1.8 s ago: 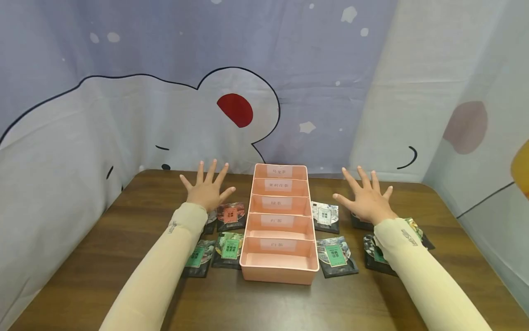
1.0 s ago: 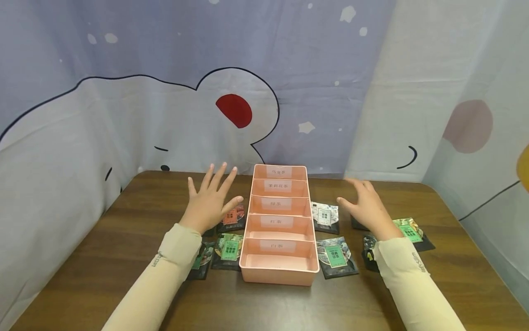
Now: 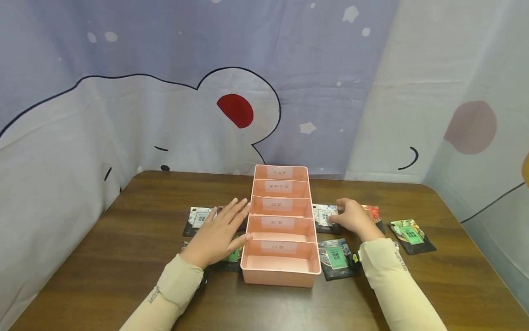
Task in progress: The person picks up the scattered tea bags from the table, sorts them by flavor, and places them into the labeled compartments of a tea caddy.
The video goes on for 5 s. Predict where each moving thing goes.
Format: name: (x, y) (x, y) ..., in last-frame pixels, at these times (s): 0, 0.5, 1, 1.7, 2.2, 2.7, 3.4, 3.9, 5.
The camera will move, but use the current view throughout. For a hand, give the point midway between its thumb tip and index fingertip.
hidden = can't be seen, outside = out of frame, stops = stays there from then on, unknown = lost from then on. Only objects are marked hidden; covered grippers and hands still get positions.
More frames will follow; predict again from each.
white and black tea bag: (326, 218) (324, 219) (324, 218) (326, 215) (330, 201) (334, 191) (318, 202) (302, 220) (285, 263)
right hand: (328, 210) (326, 210) (328, 209) (331, 204) (340, 196) (346, 185) (333, 195) (318, 212) (297, 255)

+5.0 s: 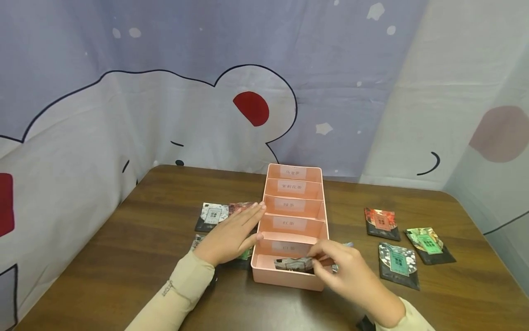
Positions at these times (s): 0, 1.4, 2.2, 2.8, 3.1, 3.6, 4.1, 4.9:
white and black tea bag: (295, 265) (304, 271) stops
green and gray tea bag: (347, 246) (347, 246) (347, 246) (346, 263) (343, 262) (341, 261) (342, 260) (343, 248)
right hand: (309, 257) (322, 242) (341, 236) (342, 242) (342, 243) (341, 243) (341, 246) (346, 236)

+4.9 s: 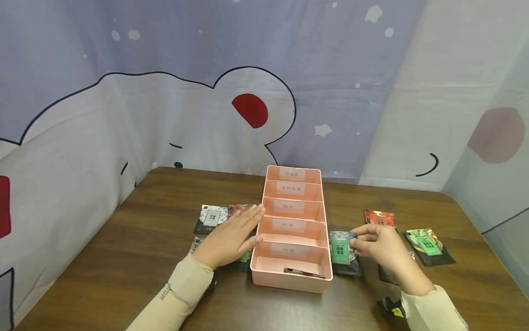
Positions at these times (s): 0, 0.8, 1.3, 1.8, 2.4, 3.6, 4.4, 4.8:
green and gray tea bag: (343, 252) (348, 218) (348, 200) (321, 199) (308, 207) (306, 218) stops
right hand: (346, 238) (360, 213) (364, 201) (338, 198) (321, 203) (316, 220) (333, 210) (359, 201)

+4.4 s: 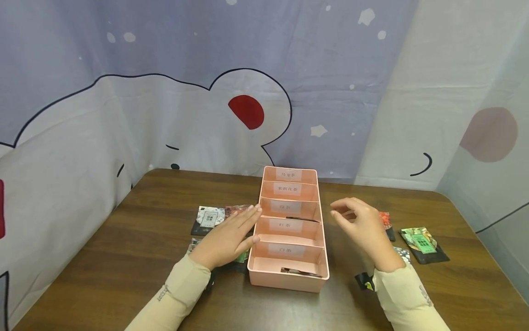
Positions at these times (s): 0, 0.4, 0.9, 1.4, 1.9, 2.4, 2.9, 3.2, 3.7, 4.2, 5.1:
red and black tea bag: (384, 223) (384, 223) (384, 223) (384, 223) (371, 220) (373, 221) (371, 220) (368, 218) (368, 212) (367, 202) (351, 196)
right hand: (329, 209) (354, 201) (379, 204) (382, 216) (379, 220) (380, 223) (380, 222) (379, 220) (378, 212) (375, 203) (360, 195)

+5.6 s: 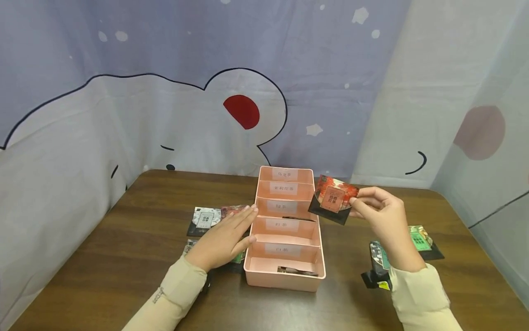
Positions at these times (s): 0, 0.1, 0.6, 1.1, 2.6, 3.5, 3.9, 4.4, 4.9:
red and black tea bag: (333, 200) (329, 201) (309, 214) (301, 230) (299, 242) stops
right hand: (346, 197) (343, 200) (323, 213) (316, 226) (312, 243) (334, 222) (360, 226) (383, 234) unknown

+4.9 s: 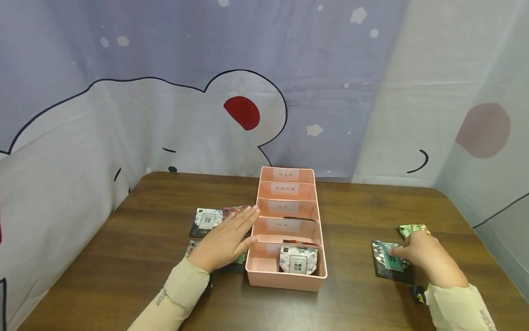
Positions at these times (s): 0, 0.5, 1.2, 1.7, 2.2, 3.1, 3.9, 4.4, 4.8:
teal floral tea bag: (391, 260) (390, 261) (385, 258) (379, 253) (373, 246) (351, 224) (337, 196) (318, 182) (305, 180)

